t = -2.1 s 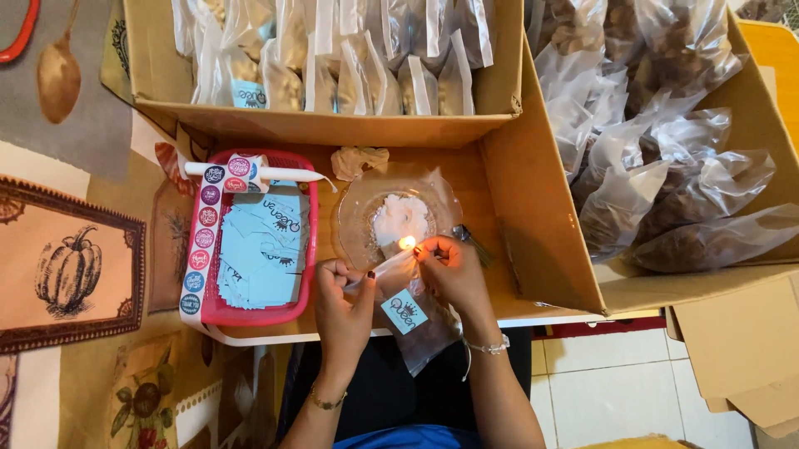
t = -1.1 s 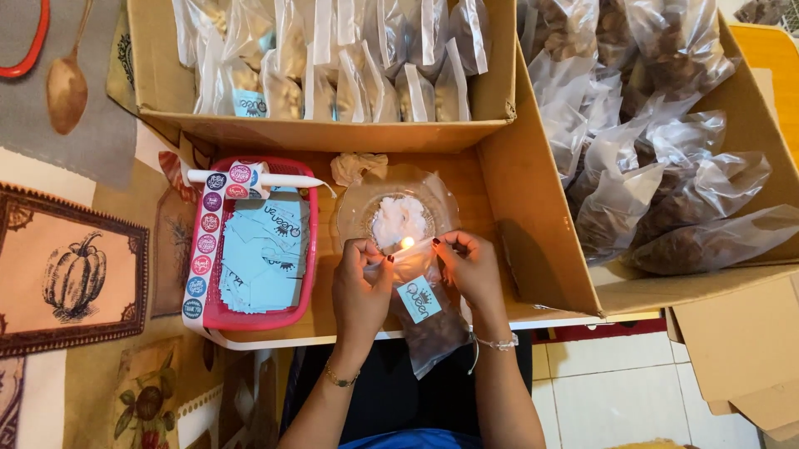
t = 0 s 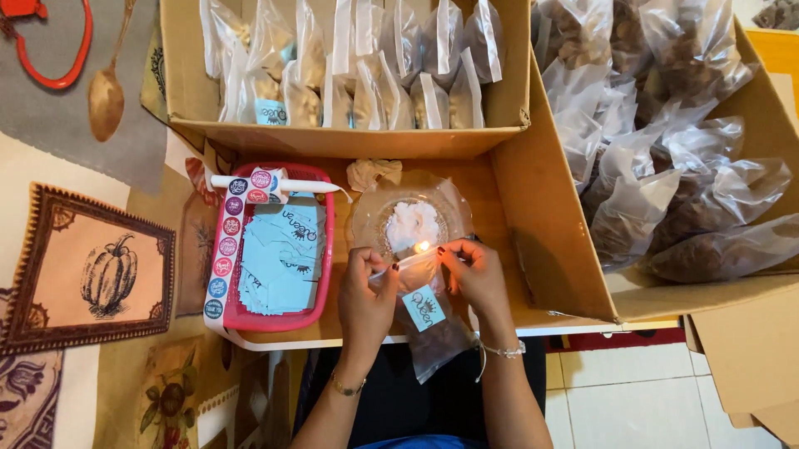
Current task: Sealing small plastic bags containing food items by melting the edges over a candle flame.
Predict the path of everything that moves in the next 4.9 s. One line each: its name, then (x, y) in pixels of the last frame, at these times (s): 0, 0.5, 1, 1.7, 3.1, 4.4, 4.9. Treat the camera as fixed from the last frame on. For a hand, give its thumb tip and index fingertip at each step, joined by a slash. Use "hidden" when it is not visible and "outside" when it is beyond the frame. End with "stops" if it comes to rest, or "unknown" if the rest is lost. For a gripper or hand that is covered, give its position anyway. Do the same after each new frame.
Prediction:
labeled plastic bag of brown snacks: (432, 317) (441, 314) (430, 316) (441, 336) (450, 343) stops
left hand: (391, 271)/(379, 265) (401, 266)/(390, 256) (388, 273)/(376, 266) (415, 300)/(415, 297) (430, 313)/(434, 311) (432, 319)/(434, 318) (432, 316)/(432, 311)
right hand: (443, 258)/(436, 254) (450, 253)/(445, 247) (440, 256)/(433, 254) (459, 275)/(454, 280) (465, 296)/(473, 270) (470, 323)/(483, 259) (456, 303)/(481, 256)

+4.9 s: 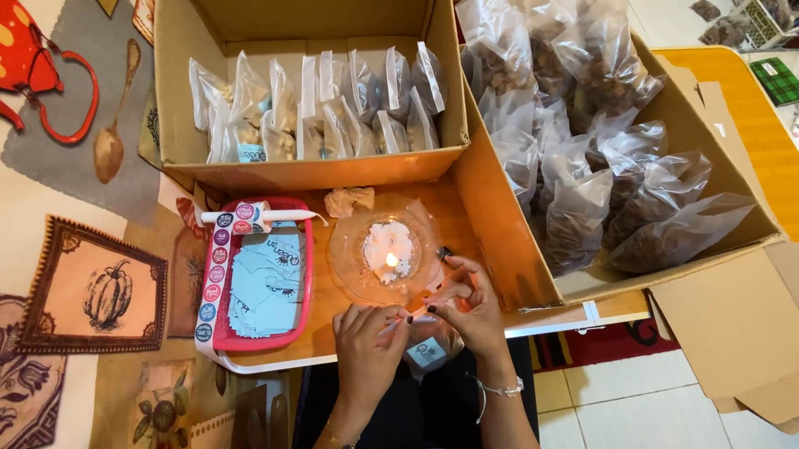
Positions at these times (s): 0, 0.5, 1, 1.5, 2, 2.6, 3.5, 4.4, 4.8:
labeled plastic bag of brown snacks: (428, 347) (421, 335) (421, 321) (415, 320) (410, 320) (420, 319) (417, 319) (407, 322) (415, 318)
left hand: (406, 320)/(405, 315) (399, 302)/(401, 298) (393, 283)/(393, 282) (366, 285)/(368, 285) (359, 284)/(363, 280) (373, 278)/(365, 274) (370, 279)/(360, 277) (357, 284)/(347, 285) (366, 281)/(356, 282)
right hand: (427, 306)/(447, 261) (441, 273)/(444, 239) (414, 271)/(416, 270) (423, 265)/(413, 263) (418, 261)/(416, 242) (432, 259)/(436, 241) (426, 258)/(432, 233) (415, 260)/(418, 238) (423, 258)/(428, 235)

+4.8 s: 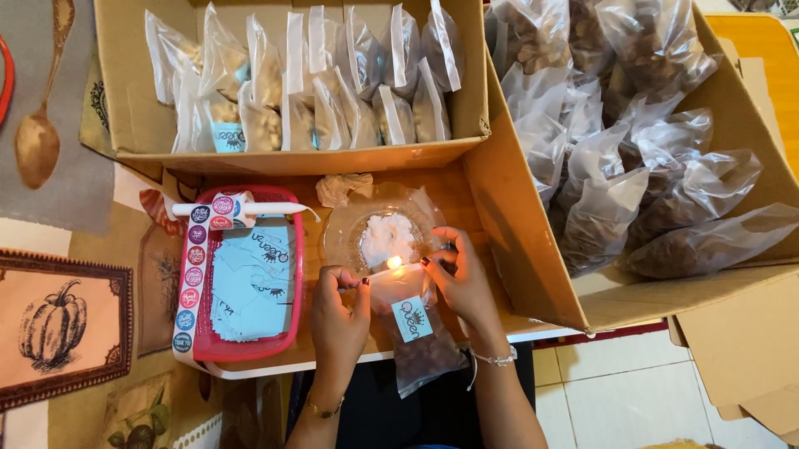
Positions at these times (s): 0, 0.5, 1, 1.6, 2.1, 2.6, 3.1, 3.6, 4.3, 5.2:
labeled plastic bag of brown snacks: (416, 328) (421, 327) (429, 325) (423, 327) (412, 330) (406, 331) (413, 341) (410, 354) (409, 360) (420, 372)
left hand: (362, 285)/(350, 287) (369, 280)/(359, 281) (380, 277)/(372, 275) (368, 281)/(357, 283) (355, 286)/(344, 287) (349, 290)/(338, 291) (375, 313)/(370, 304) (379, 329)/(380, 324) (393, 345)/(392, 337) (410, 351)/(414, 352)
right hand: (426, 262)/(432, 235) (434, 260)/(440, 235) (448, 265)/(456, 232) (436, 261)/(444, 229) (423, 262)/(428, 236) (419, 266)/(422, 239) (435, 287)/(430, 274) (436, 322)/(434, 319) (429, 333)/(426, 336) (418, 380)/(422, 342)

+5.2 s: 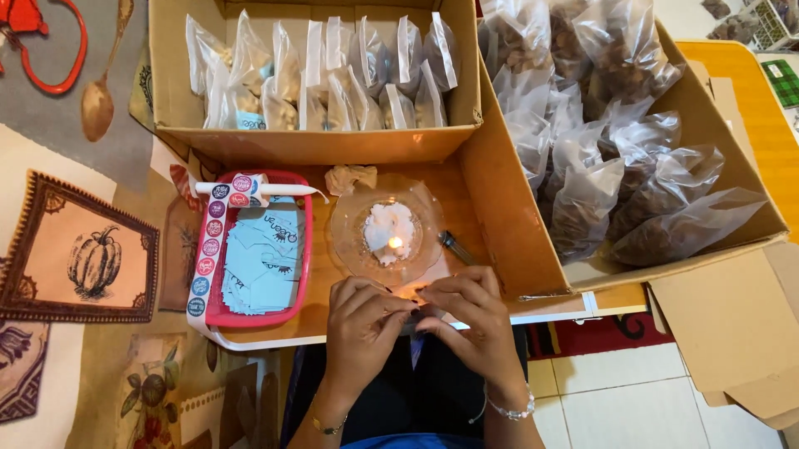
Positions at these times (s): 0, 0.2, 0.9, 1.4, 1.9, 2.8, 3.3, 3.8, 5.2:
labeled plastic bag of brown snacks: (418, 322) (423, 323) (407, 320) (400, 308) (390, 307) (404, 306) (407, 307) (401, 305) (414, 318)
left hand: (409, 307)/(412, 305) (414, 308)/(414, 307) (385, 284)/(392, 282) (371, 265)/(371, 247) (372, 252)/(355, 251) (388, 252)/(373, 256) (387, 255)/(371, 258) (379, 253)/(364, 254) (388, 281)/(386, 272)
right hand: (416, 327)/(420, 293) (418, 314)/(425, 309) (414, 276)/(419, 282) (411, 254)/(412, 262) (415, 251)/(412, 255) (432, 256)/(429, 258) (433, 255)/(430, 259) (423, 250)/(421, 252) (436, 274)/(433, 279)

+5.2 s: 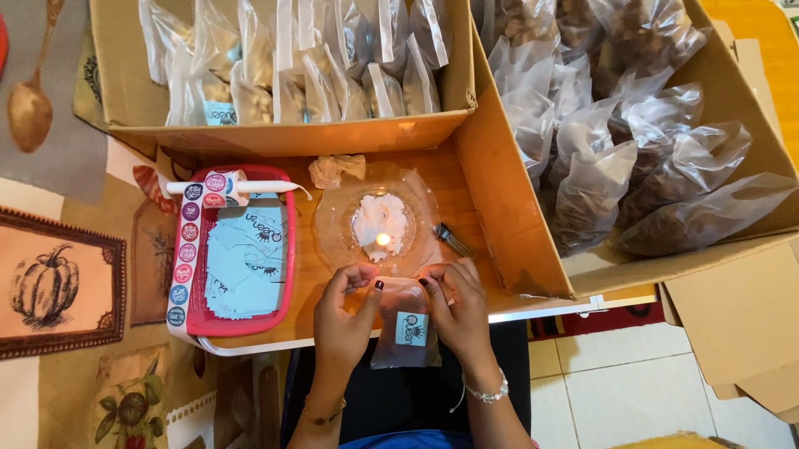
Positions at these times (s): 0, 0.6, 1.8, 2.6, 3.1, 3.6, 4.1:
labeled plastic bag of brown snacks: (404, 324) (407, 333) (403, 342) (400, 347) (409, 319) (360, 220) outside
left hand: (377, 285)/(374, 274) (363, 329)/(320, 279) (396, 344)/(367, 286) (387, 351)/(372, 345) (188, 198)/(177, 165) (228, 39)/(177, 53) outside
right hand: (428, 276)/(424, 281) (426, 302)/(426, 304) (418, 317)/(415, 316) (412, 334)/(411, 330) (492, 259)/(477, 261) (444, 171)/(427, 172) outside

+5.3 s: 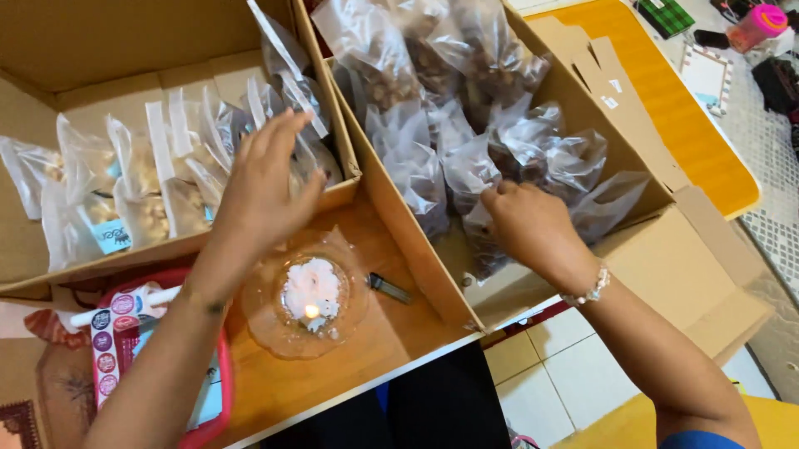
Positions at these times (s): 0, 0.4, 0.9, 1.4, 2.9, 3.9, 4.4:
clear plastic bag of brown snacks: (489, 233) (493, 269) outside outside outside outside outside
left hand: (316, 173)/(310, 114) (361, 365)/(349, 288) outside outside outside/(331, 422) outside/(357, 423) outside/(335, 396)
right hand: (500, 218)/(499, 212) (552, 273)/(543, 288) outside (209, 333)/(208, 327) outside outside outside

